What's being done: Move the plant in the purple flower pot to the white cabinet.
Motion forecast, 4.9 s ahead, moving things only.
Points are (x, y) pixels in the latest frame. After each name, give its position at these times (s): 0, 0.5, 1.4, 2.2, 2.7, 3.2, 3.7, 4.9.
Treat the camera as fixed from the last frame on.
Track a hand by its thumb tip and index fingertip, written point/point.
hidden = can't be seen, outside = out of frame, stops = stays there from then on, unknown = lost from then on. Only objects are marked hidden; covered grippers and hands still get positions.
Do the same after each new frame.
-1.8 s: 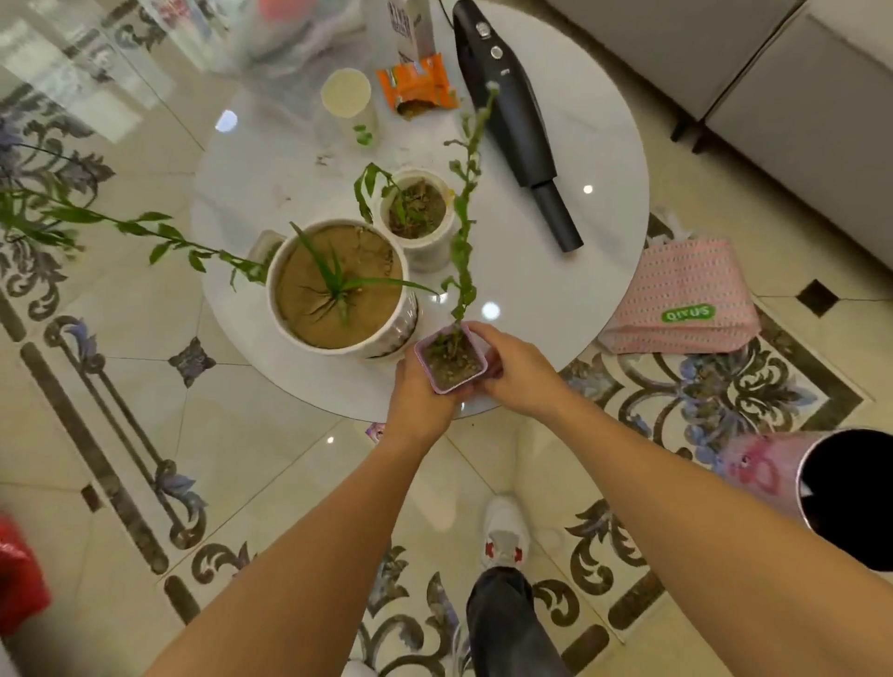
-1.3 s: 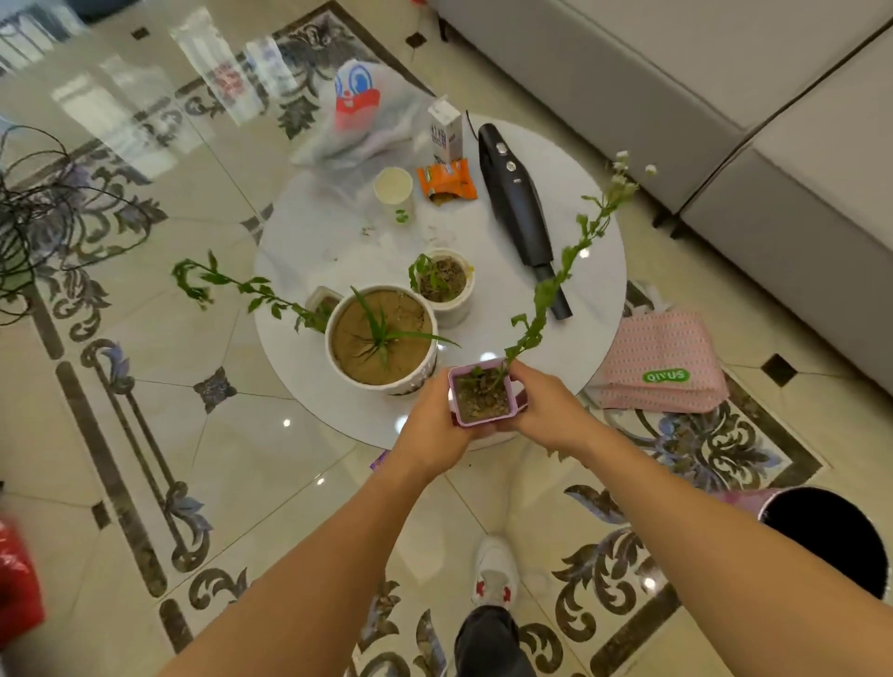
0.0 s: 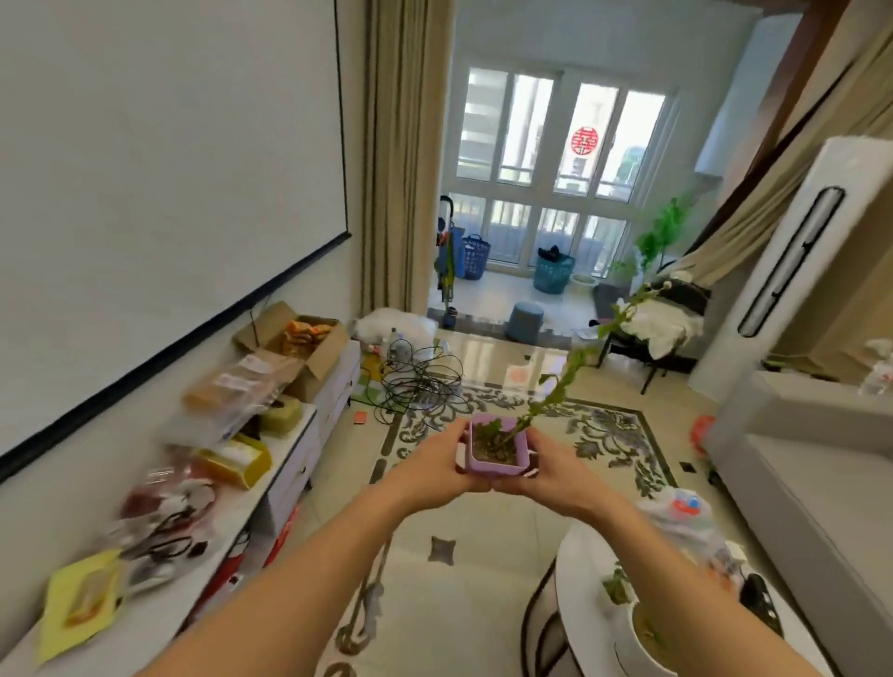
purple square pot with tall flowering plant: (497, 445) (226, 439) outside outside outside outside outside outside
left hand: (499, 482)/(492, 422) (244, 475)/(228, 419) outside outside outside outside outside outside
right hand: (490, 484)/(495, 435) (234, 476)/(235, 429) outside outside outside outside outside outside

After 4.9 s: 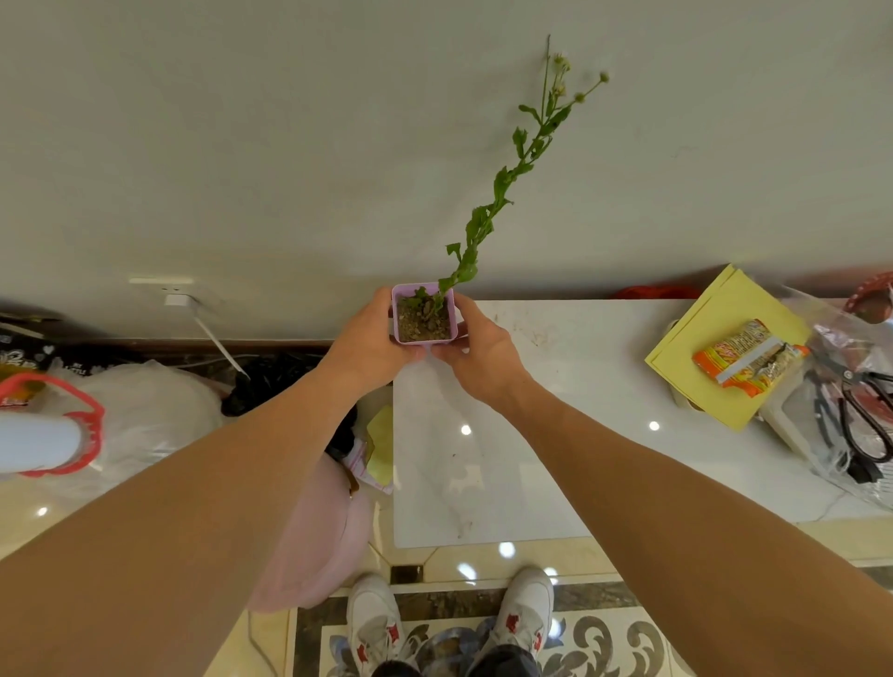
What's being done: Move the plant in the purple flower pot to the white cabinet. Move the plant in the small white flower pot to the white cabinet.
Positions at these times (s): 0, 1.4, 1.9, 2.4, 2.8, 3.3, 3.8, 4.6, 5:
left hand: (433, 343)/(420, 293) (553, 388)/(520, 290) outside unknown
right hand: (429, 339)/(442, 298) (663, 403)/(648, 354) outside unknown

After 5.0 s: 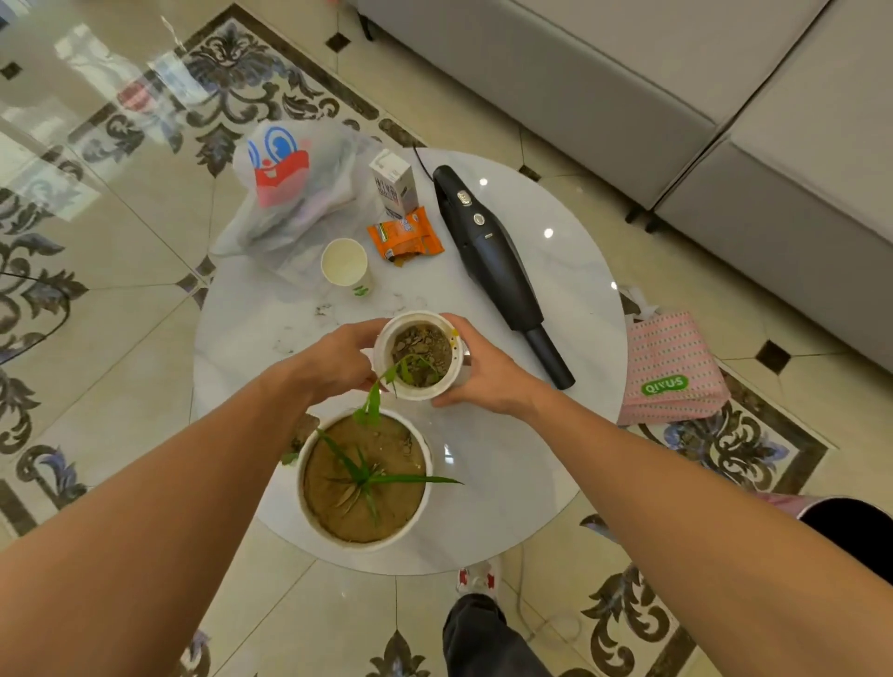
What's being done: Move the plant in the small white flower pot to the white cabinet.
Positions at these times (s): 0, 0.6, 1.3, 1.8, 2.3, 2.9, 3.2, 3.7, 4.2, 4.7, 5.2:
small round white pot with plant: (421, 356) hidden hidden hidden hidden hidden hidden outside outside outside outside
left hand: (379, 388)/(412, 335) outside unknown
right hand: (431, 405)/(431, 327) outside unknown

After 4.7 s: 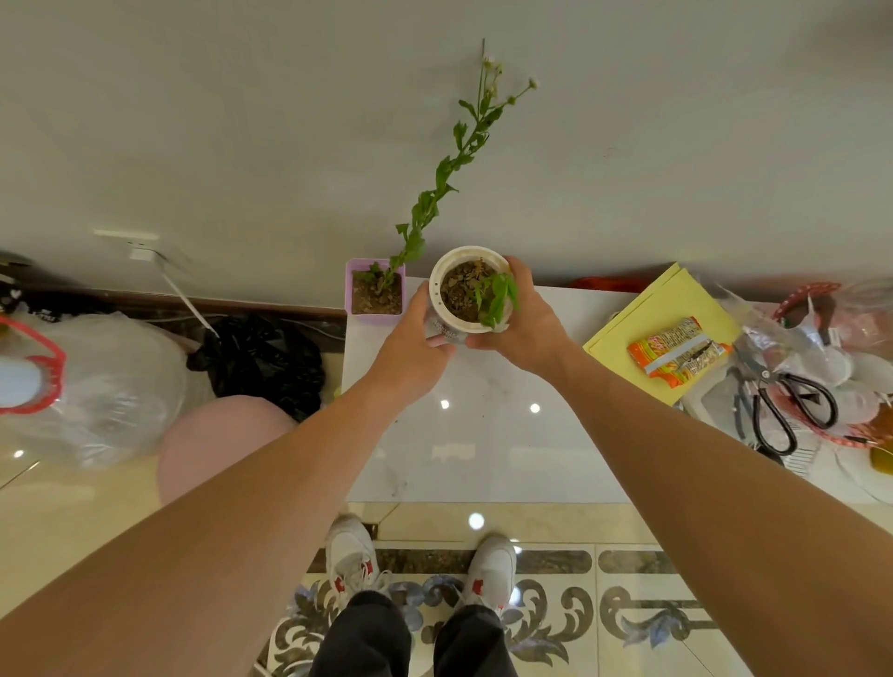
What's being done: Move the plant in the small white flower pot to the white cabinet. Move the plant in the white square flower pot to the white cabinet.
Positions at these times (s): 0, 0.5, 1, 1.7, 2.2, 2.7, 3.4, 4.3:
left hand: (453, 344)/(454, 280) (454, 348)/(451, 289) (460, 352)/(443, 290) (468, 364)/(430, 290) (471, 378)/(422, 316) (574, 408)/(570, 370) unknown
right hand: (456, 341)/(490, 266) (458, 339)/(485, 255) (463, 339)/(487, 278) (464, 339)/(475, 278) (474, 350)/(509, 284) (626, 425)/(659, 349) unknown

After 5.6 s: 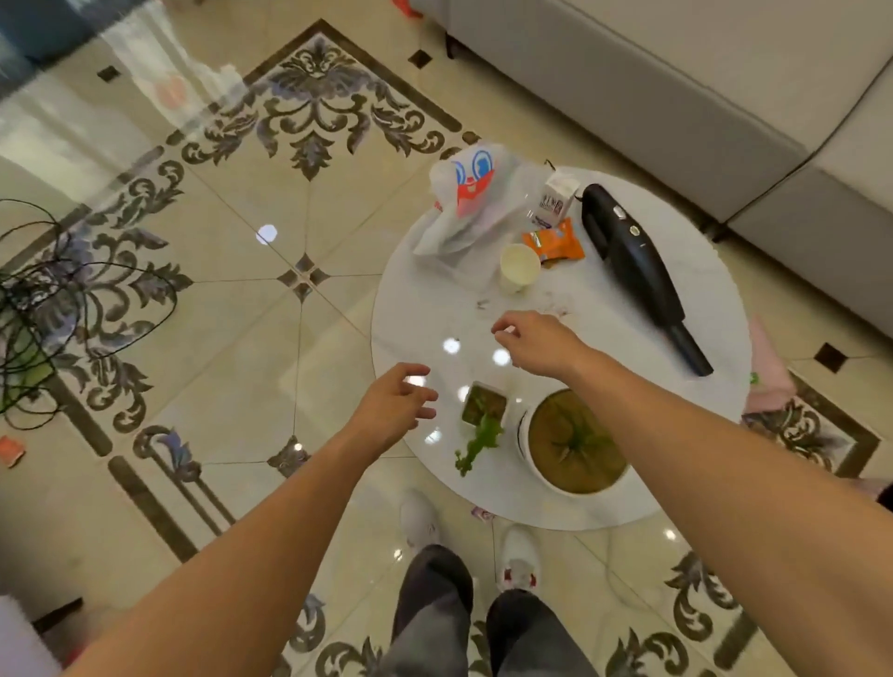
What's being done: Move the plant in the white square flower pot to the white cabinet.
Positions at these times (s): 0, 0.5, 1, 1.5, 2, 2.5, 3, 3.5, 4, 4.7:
white square pot with leafy plant: (484, 408) (484, 408) (476, 401) (396, 358) hidden hidden hidden hidden outside outside
left hand: (422, 392)/(429, 373) (473, 433)/(470, 378) (474, 402)/(462, 378) (422, 397)/(396, 340) unknown
right hand: (497, 332)/(491, 333) (471, 366)/(479, 367) (457, 369)/(477, 383) (438, 310)/(405, 308) unknown

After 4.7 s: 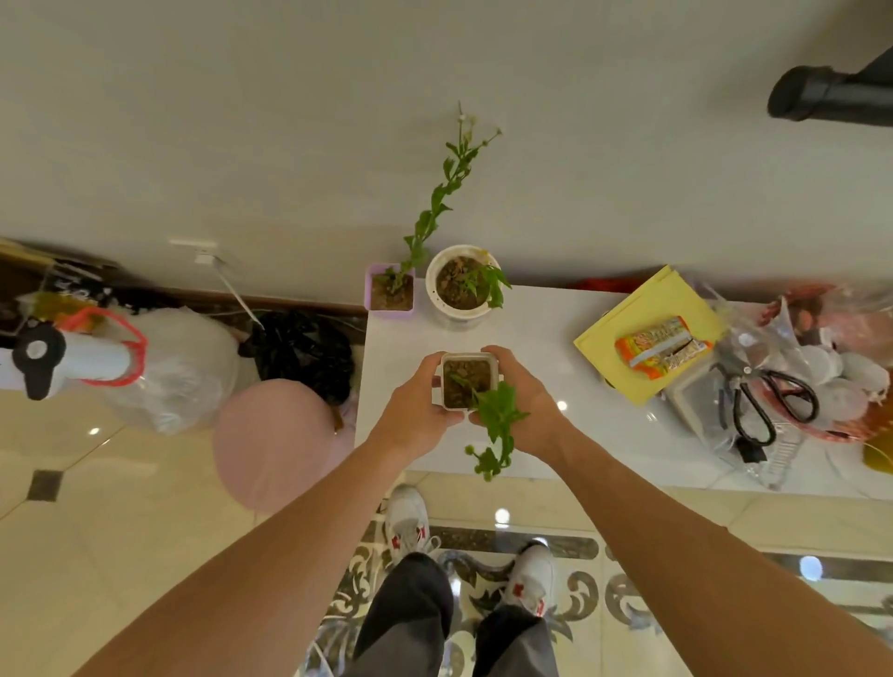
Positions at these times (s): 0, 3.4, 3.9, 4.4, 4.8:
white square pot with leafy plant: (466, 382) (380, 358) (383, 354) (383, 361) (384, 364)
right hand: (477, 410)/(483, 358) (385, 381)/(399, 349) (387, 380)/(402, 344) (401, 393)/(416, 354) (448, 445)/(457, 407)

